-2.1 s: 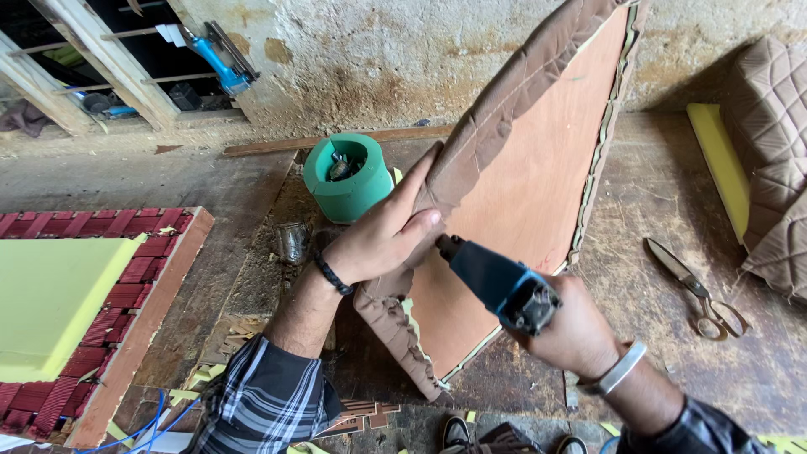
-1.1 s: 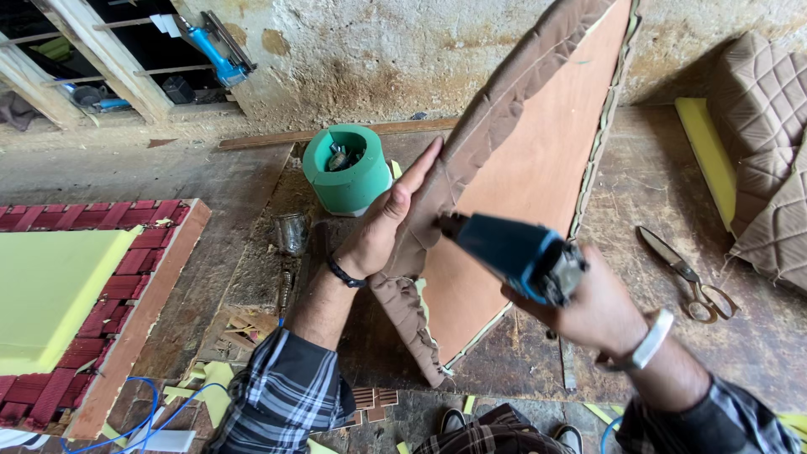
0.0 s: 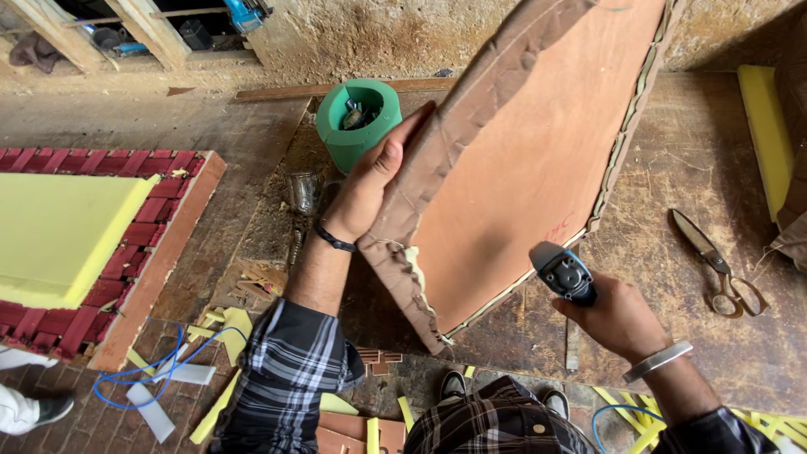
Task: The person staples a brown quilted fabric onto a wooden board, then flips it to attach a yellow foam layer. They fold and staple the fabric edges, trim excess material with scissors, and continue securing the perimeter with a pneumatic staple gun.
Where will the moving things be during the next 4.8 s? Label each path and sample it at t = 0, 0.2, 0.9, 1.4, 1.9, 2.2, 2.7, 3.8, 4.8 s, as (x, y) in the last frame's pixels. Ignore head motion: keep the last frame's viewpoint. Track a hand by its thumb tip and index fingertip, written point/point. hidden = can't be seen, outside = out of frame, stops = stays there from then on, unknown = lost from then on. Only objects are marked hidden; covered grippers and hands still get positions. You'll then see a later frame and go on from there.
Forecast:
plywood panel upholstered in brown quilted fabric: (523, 158) (503, 156) (520, 151) (523, 163) (594, 147) (802, 102) (674, 345) (663, 359) outside
blue pneumatic staple gun: (562, 272) (532, 303) (463, 306) (538, 284) (606, 317) (718, 238) stops
left hand: (395, 142)/(430, 106) (392, 143)/(414, 124) (403, 153)/(423, 143) (440, 194)/(412, 133) (498, 140)/(476, 64) (586, 165)/(598, 93) outside/(668, 438) (559, 231)/(529, 244) outside
right hand: (560, 306)/(577, 296) (542, 334)/(550, 316) (484, 330)/(470, 299) (541, 315)/(545, 279) (594, 330)/(599, 308) (666, 322)/(656, 297) outside outside outside

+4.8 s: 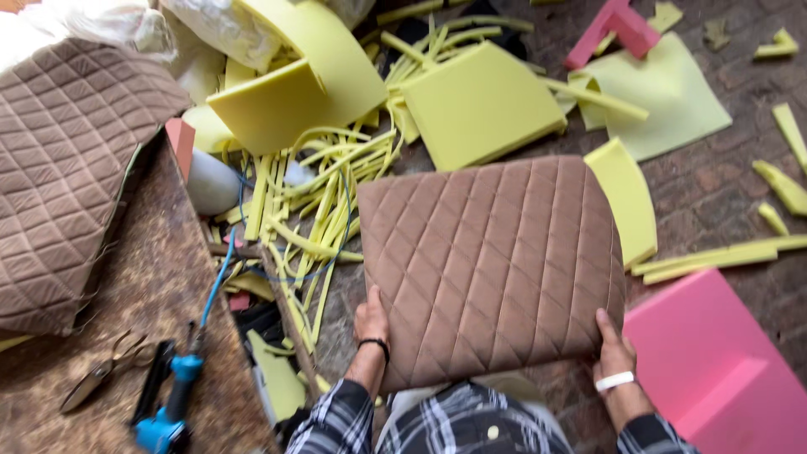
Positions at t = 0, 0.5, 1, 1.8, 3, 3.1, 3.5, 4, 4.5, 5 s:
plywood panel upholstered in brown quilted fabric: (492, 267) (566, 150) (613, 180) hidden hidden hidden hidden hidden hidden hidden
blue pneumatic staple gun: (168, 397) (168, 397) (168, 397) (334, 359) (356, 269) stops
brown quilted fabric piece with black backing: outside outside outside outside outside outside (16, 278) (13, 269) (99, 340) outside
brown quilted fabric piece: (69, 177) (69, 177) (69, 177) (69, 177) (181, 155) (171, 135) (182, 136) (184, 131) (9, 139) (110, 240)
plywood board with yellow foam layer: (55, 370) (55, 370) (55, 370) (55, 370) (55, 370) (55, 370) (97, 322) (113, 308) (126, 271) (155, 379)
left hand: (374, 286)/(376, 308) (476, 234)/(453, 247) (409, 299)/(396, 298) (345, 343)/(322, 351) (205, 228)/(208, 237) (206, 210)/(206, 219) (156, 284)/(171, 328) (147, 286)/(178, 300) (212, 422)/(235, 432) outside
right hand: (601, 314)/(610, 317) (686, 182)/(712, 209) (542, 243)/(543, 240) (337, 244)/(341, 241) (228, 188)/(252, 220) (230, 193)/(246, 217) (251, 142)/(244, 147) (239, 84)/(247, 103) (94, 85)/(96, 109) (299, 251)/(290, 258)

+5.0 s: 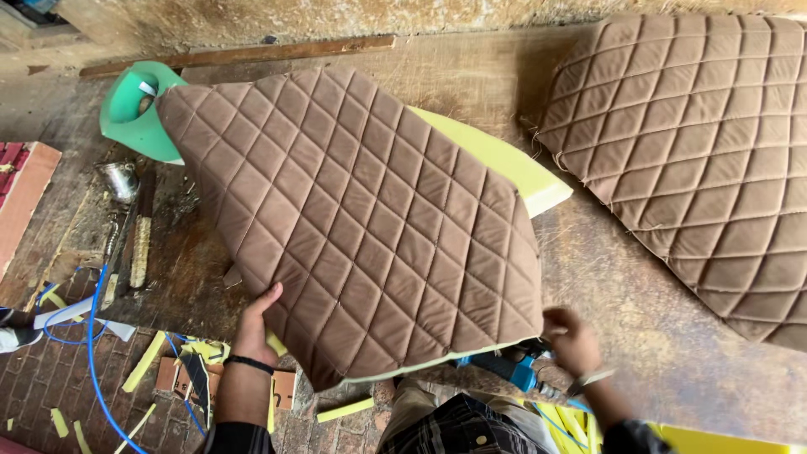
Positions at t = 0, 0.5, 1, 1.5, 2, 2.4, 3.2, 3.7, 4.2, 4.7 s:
blue pneumatic staple gun: (511, 366) (560, 312) (598, 274) stops
large brass-handled scissors: (461, 211) (461, 211) (502, 248) (545, 285) (523, 241) stops
brown quilted fabric piece with black backing: (359, 227) (310, 195) (314, 175) (322, 215) (307, 258) (288, 249) (475, 230) (406, 243) (384, 193) (326, 184)
plywood board with yellow foam layer: (467, 170) (448, 173) (461, 169) (443, 161) (391, 167) (318, 260) (343, 240) (321, 275) (306, 248) (287, 241)
left hand: (278, 285)/(285, 279) (218, 231)/(237, 231) (183, 193)/(205, 196) (223, 263)/(245, 264) (299, 355)/(310, 350) (354, 282)/(324, 254) (258, 274)/(233, 252) (276, 362)/(241, 354) (384, 382)/(377, 345) (326, 255)/(337, 247)
right hand: (545, 324)/(544, 308) (538, 338)/(558, 320) (509, 242)/(499, 216) (546, 304)/(550, 319) (530, 289)/(522, 296) (427, 273)/(435, 252) (551, 273)/(560, 254) (432, 288)/(463, 298) (434, 245)/(471, 225) (420, 259)/(445, 233)

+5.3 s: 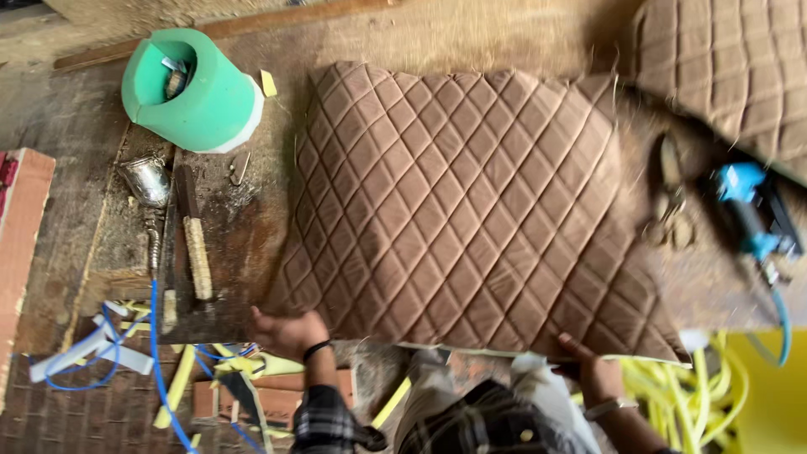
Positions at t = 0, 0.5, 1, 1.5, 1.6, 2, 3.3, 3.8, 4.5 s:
brown quilted fabric piece with black backing: (467, 214) (469, 222) (469, 211) (459, 240) (487, 223) (534, 211) (493, 161) (466, 198) (459, 207)
left hand: (293, 301)/(265, 300) (453, 293)/(454, 249) (442, 340)/(441, 280) (423, 309)/(433, 315) (435, 282)/(435, 292) (315, 161)/(320, 158) (329, 99)/(324, 78) (392, 300)/(401, 269) (334, 316)/(352, 275)
right hand: (569, 338)/(562, 348) (560, 362)/(553, 374) (516, 387)/(510, 380) (630, 204)/(635, 215) (692, 180)/(698, 177) (436, 352)/(430, 333) (496, 286)/(488, 286) (530, 289)/(523, 284) (533, 334)/(543, 340)

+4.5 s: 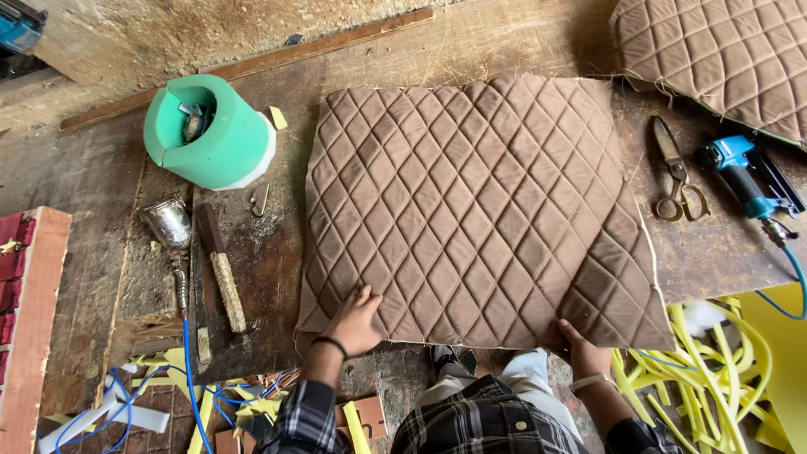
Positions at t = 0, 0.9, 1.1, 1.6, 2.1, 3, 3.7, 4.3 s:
brown quilted fabric piece with black backing: (479, 212) (486, 215) (478, 216) (485, 216) (485, 216) (487, 213) (496, 222) (481, 229)
left hand: (373, 334)/(384, 292) (427, 290)/(403, 258) (435, 300)/(407, 267) (410, 277)/(379, 251) (455, 276)/(443, 242) (390, 338)/(408, 305) (382, 336)/(396, 311) (405, 317)/(403, 306)
right hand: (563, 322)/(571, 328) (585, 321)/(602, 318) (603, 316)/(597, 315) (645, 323)/(696, 328) (540, 299)/(551, 264) (618, 327)/(594, 294) (627, 326)/(612, 307) (564, 267)/(571, 232)

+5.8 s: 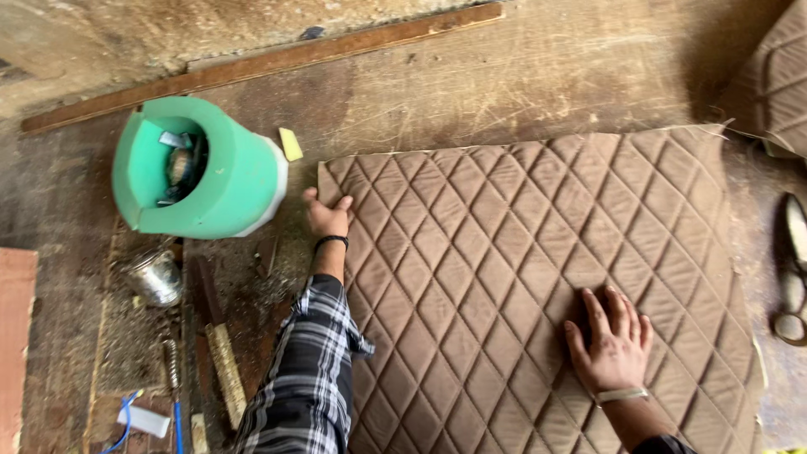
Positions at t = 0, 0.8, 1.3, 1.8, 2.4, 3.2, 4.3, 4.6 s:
brown quilted fabric piece with black backing: (536, 296) (546, 308) (546, 308) (546, 308) (625, 398) hidden (483, 262) (512, 252)
plywood board with yellow foam layer: hidden hidden hidden hidden hidden (625, 192) (491, 259) (506, 246)
left hand: (349, 198)/(311, 190) (529, 256)/(517, 215) outside/(543, 388) outside/(550, 425) outside (368, 393)/(372, 300) (374, 341)/(348, 340) (358, 344)/(356, 344)
right hand: (568, 328)/(588, 291) (570, 317)/(593, 283) (606, 452)/(610, 394) outside/(629, 438) outside unknown

